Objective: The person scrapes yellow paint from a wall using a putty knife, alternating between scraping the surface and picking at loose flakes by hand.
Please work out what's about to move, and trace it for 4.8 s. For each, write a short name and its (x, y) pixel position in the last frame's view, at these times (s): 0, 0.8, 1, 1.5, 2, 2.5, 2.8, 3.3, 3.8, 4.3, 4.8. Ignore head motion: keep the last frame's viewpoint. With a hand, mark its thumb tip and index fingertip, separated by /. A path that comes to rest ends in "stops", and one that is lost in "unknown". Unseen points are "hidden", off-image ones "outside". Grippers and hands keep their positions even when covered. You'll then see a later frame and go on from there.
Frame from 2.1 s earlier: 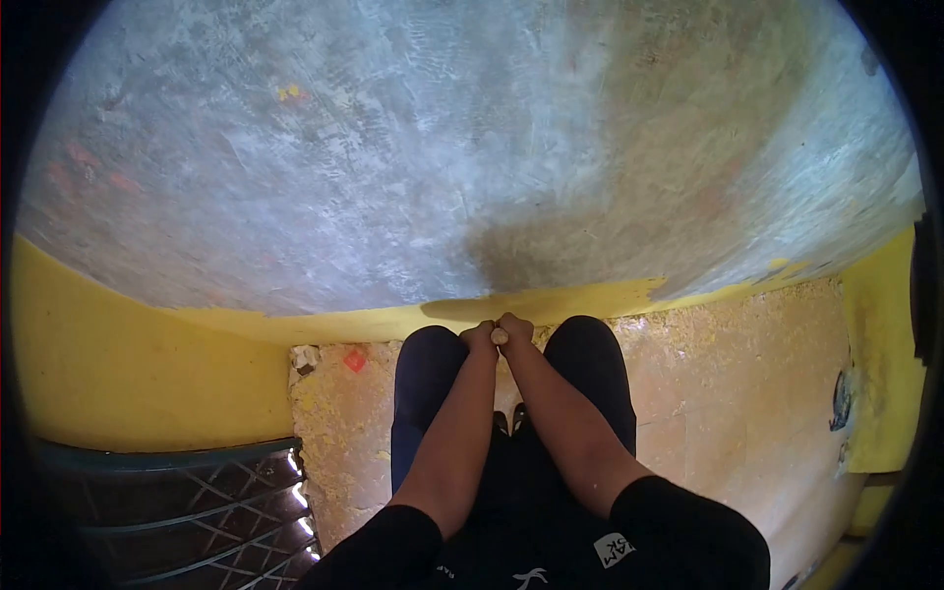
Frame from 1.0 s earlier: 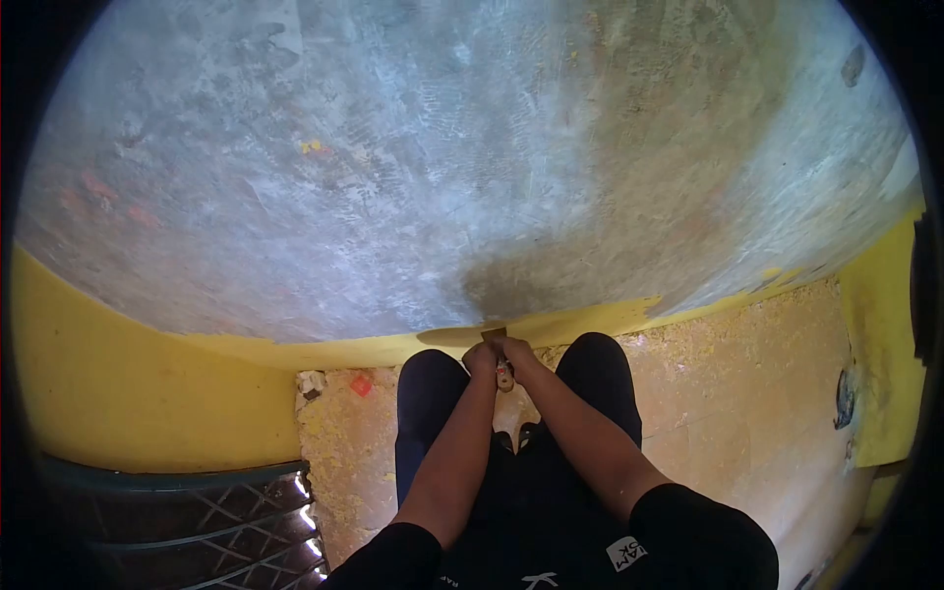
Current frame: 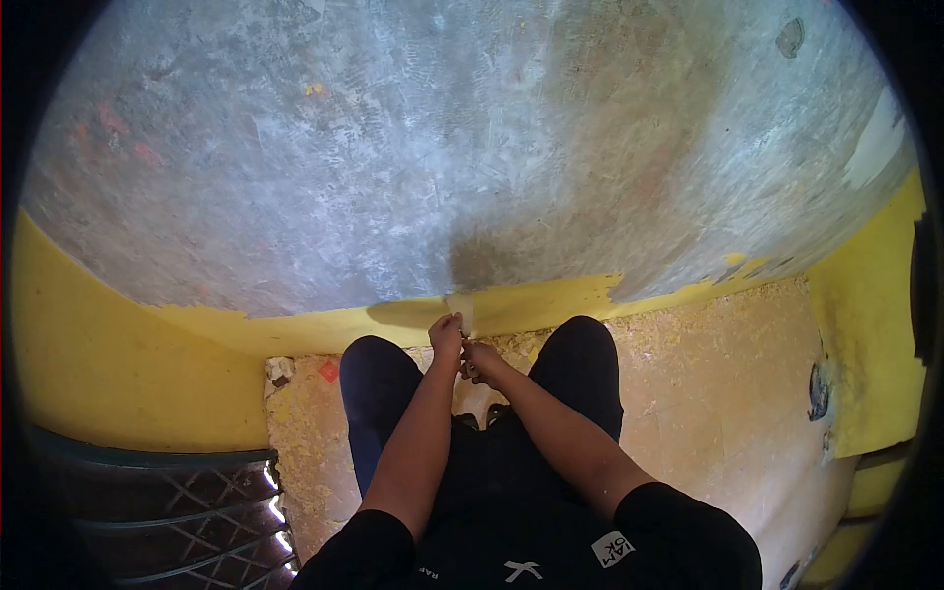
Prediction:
metal putty knife with wooden handle: (463, 330) (465, 330) (464, 324) (456, 301) (464, 322) (464, 321) (462, 319) (445, 292) (466, 329) (463, 321) (461, 303)
left hand: (458, 312)/(462, 318) (455, 310)/(461, 316) (457, 308)/(469, 313) (447, 280)/(462, 291) (460, 305)/(468, 317) (458, 299)/(469, 315) (470, 304)/(468, 315) (469, 282)/(457, 288) (484, 325)/(471, 321) (478, 316)/(470, 316) (479, 294)/(473, 290)
right hand: (465, 338)/(460, 357) (463, 339)/(461, 356) (455, 343)/(458, 353) (454, 317)/(456, 308) (450, 355)/(455, 348) (458, 343)/(459, 348) (453, 347)/(455, 345) (450, 319)/(451, 312) (449, 362)/(452, 364) (453, 360)/(461, 368) (465, 328)/(466, 329)

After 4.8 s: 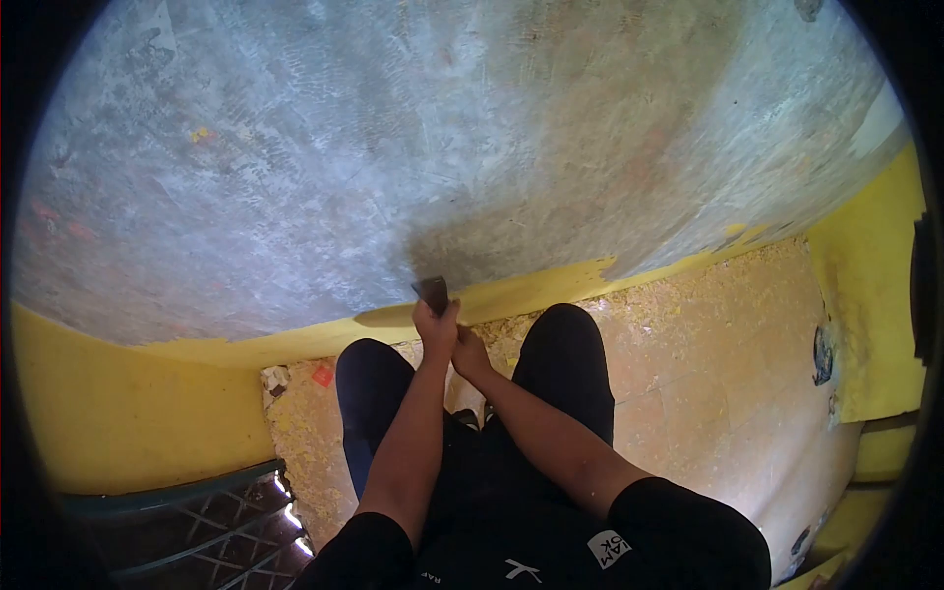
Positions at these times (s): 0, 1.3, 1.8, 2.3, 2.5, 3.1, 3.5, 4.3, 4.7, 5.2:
metal putty knife with wooden handle: (438, 308) (440, 330) (436, 316) (444, 328) (444, 328) (444, 327) (444, 327) (455, 346) (450, 335) (454, 331)
left hand: (456, 299)/(448, 295) (456, 334)/(451, 331) (456, 321)/(450, 321) (461, 331)/(457, 326) (462, 331)/(457, 327) (461, 330)/(457, 323) (460, 328)/(456, 323) (468, 346)/(456, 337) (467, 342)/(452, 333) (468, 338)/(459, 331)
right hand: (445, 335)/(448, 333) (431, 360)/(440, 345) (437, 343)/(447, 331) (433, 358)/(441, 341) (432, 361)/(441, 342) (434, 361)/(442, 345) (432, 356)/(437, 343) (439, 372)/(440, 362) (441, 357)/(444, 349) (444, 340)/(451, 344)

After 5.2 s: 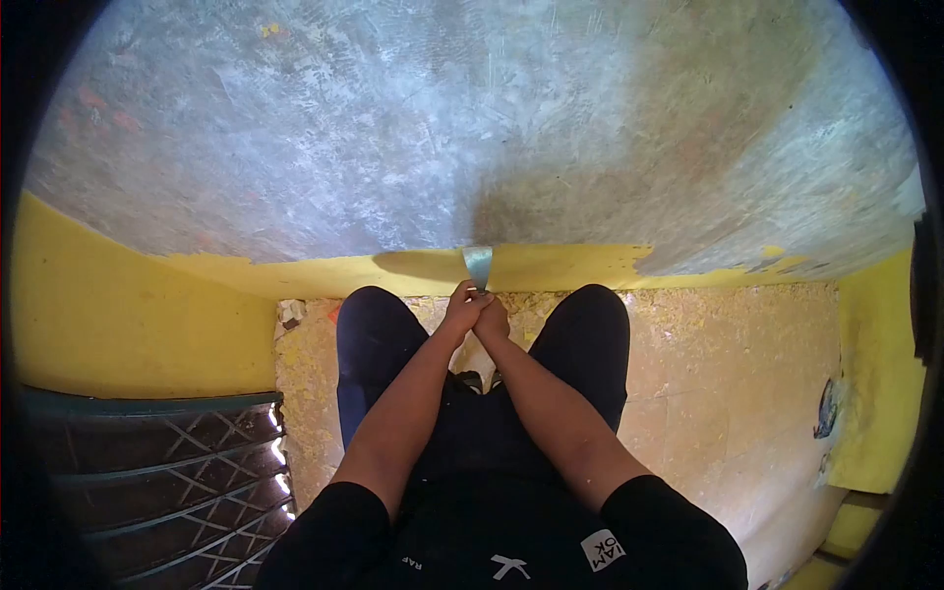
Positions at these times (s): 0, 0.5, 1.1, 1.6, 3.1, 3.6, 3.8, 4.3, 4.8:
left hand: (492, 295)/(485, 287) (492, 296)/(485, 290) (481, 292)/(472, 290) (469, 280)/(468, 280) (471, 265)/(478, 274) (469, 260)/(474, 268) (470, 270)/(475, 280) (471, 253)/(478, 264) (471, 268)/(478, 276)
right hand: (468, 293)/(474, 299) (473, 298)/(479, 294) (462, 310)/(471, 304) (463, 316)/(463, 321) (471, 293)/(471, 320) (465, 276)/(474, 261) (464, 299)/(469, 301) (467, 283)/(468, 301) (473, 293)/(470, 307)

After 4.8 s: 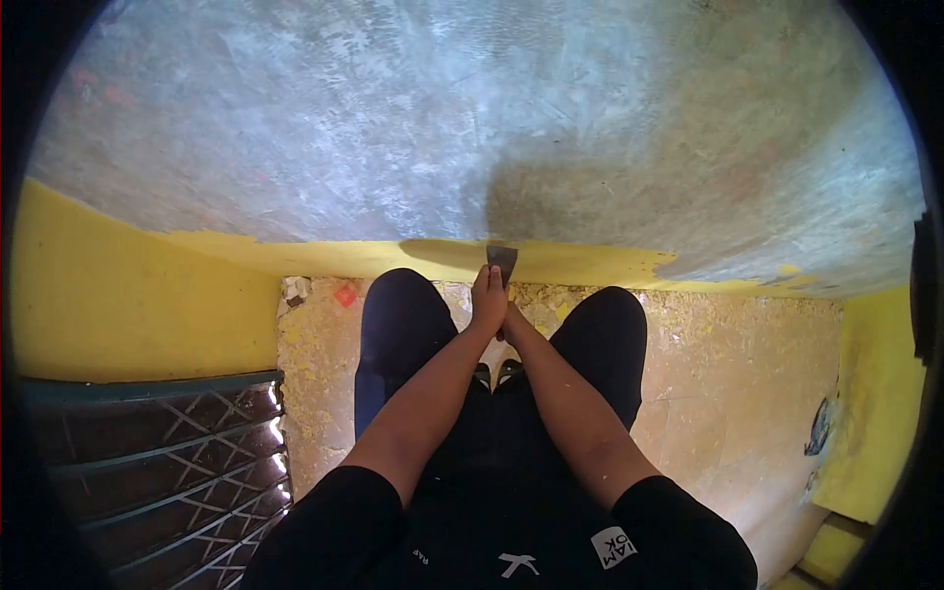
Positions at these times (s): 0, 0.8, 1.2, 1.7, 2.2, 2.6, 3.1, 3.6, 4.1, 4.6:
metal putty knife with wooden handle: (501, 282) (495, 272) (496, 280) (496, 290) (499, 277) (487, 252) (493, 286) (493, 287) (495, 280) (493, 279)
left hand: (494, 263)/(501, 272) (500, 264)/(492, 268) (508, 283)/(490, 271) (506, 299)/(493, 287) (505, 283)/(498, 273) (496, 261)/(487, 250) (509, 297)/(498, 282) (509, 299)/(492, 276) (510, 287)/(494, 270) (508, 286)/(492, 280)
right hand: (492, 287)/(486, 301) (477, 302)/(487, 297) (483, 300)/(491, 307) (481, 324)/(491, 333) (482, 298)/(485, 309) (472, 270)/(474, 271) (484, 315)/(491, 316) (480, 324)/(478, 308) (482, 316)/(487, 313) (476, 314)/(485, 319)

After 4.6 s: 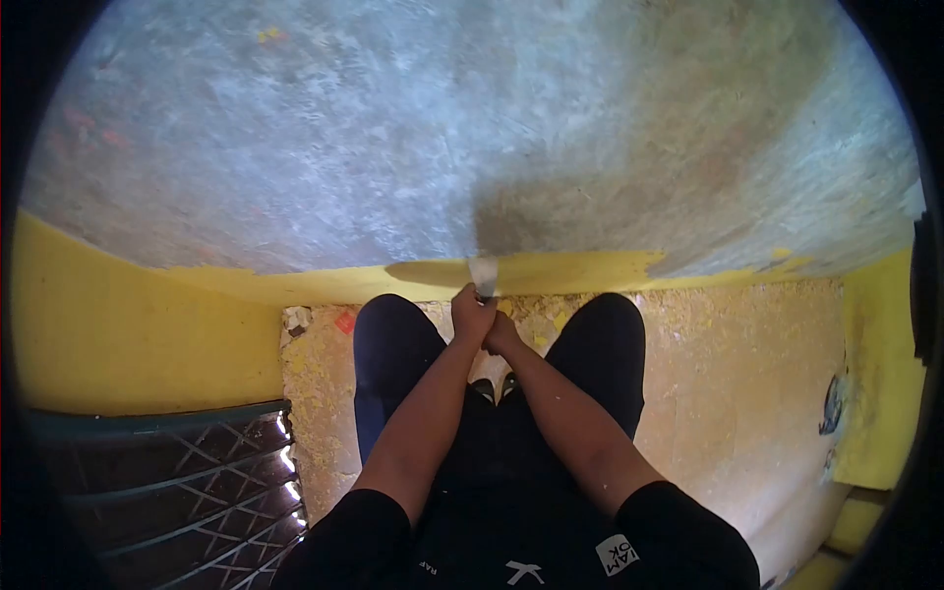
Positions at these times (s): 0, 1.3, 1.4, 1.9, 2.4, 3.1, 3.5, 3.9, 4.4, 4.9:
metal putty knife with wooden handle: (485, 294) (474, 292) (472, 288) (484, 283) (482, 300) (487, 282) (493, 274) (479, 281) (480, 271) (483, 270)
left hand: (500, 299)/(484, 295) (469, 272)/(478, 276) (469, 270)/(480, 274) (478, 260)/(485, 261) (482, 285)/(488, 289) (491, 267)/(502, 271) (516, 289)/(508, 275) (506, 277)/(498, 273) (496, 268)/(497, 268) (494, 275)/(496, 272)
right hand: (472, 329)/(481, 334) (481, 319)/(470, 294) (482, 319)/(468, 295) (483, 296)/(475, 275) (477, 318)/(475, 300) (483, 286)/(487, 276) (486, 309)/(491, 295) (480, 298)/(481, 281) stops

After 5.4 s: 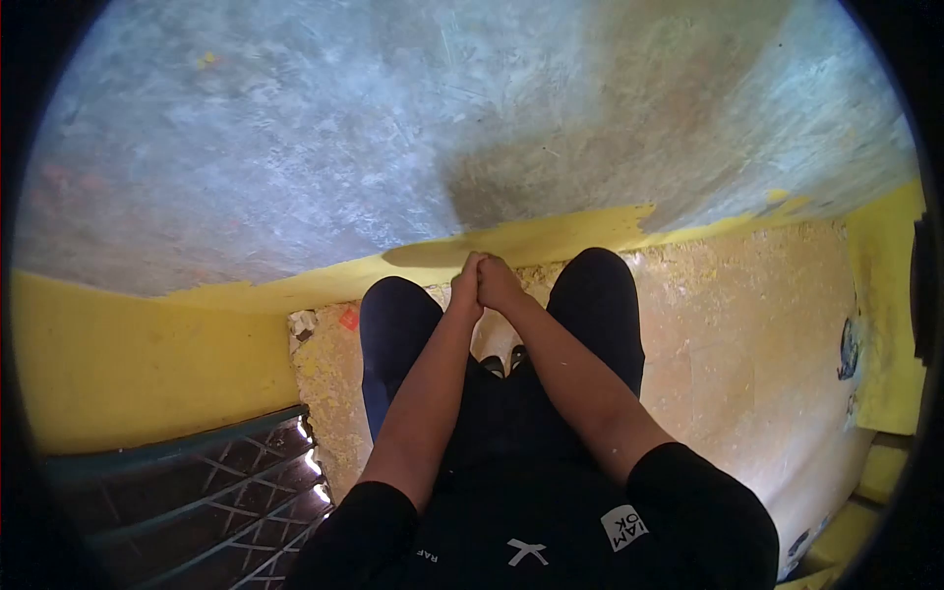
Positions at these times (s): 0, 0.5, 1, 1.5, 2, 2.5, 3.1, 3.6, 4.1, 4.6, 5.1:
metal putty knife with wooden handle: (489, 247) (517, 250) (545, 254) (502, 265) (480, 259) (490, 257) (494, 265) (510, 258) (481, 264) (490, 255) (514, 278)
left hand: (481, 257)/(484, 263) (494, 264)/(502, 266) (539, 250)/(547, 254) (493, 259)/(500, 256) (485, 267)/(480, 257) (491, 262)/(491, 255) (495, 268)/(495, 252) (519, 262)/(513, 245) (486, 266)/(479, 255) (497, 261)/(499, 249) (519, 275)/(522, 264)
right hand: (474, 284)/(475, 270) (489, 288)/(492, 281) (545, 271)/(548, 267) (494, 304)/(497, 292) (544, 253)/(547, 243) (576, 228)/(574, 234) (580, 233)/(577, 238) (578, 236)/(576, 243) (572, 241)/(570, 245) (564, 248)/(562, 252) (576, 236)/(571, 240)

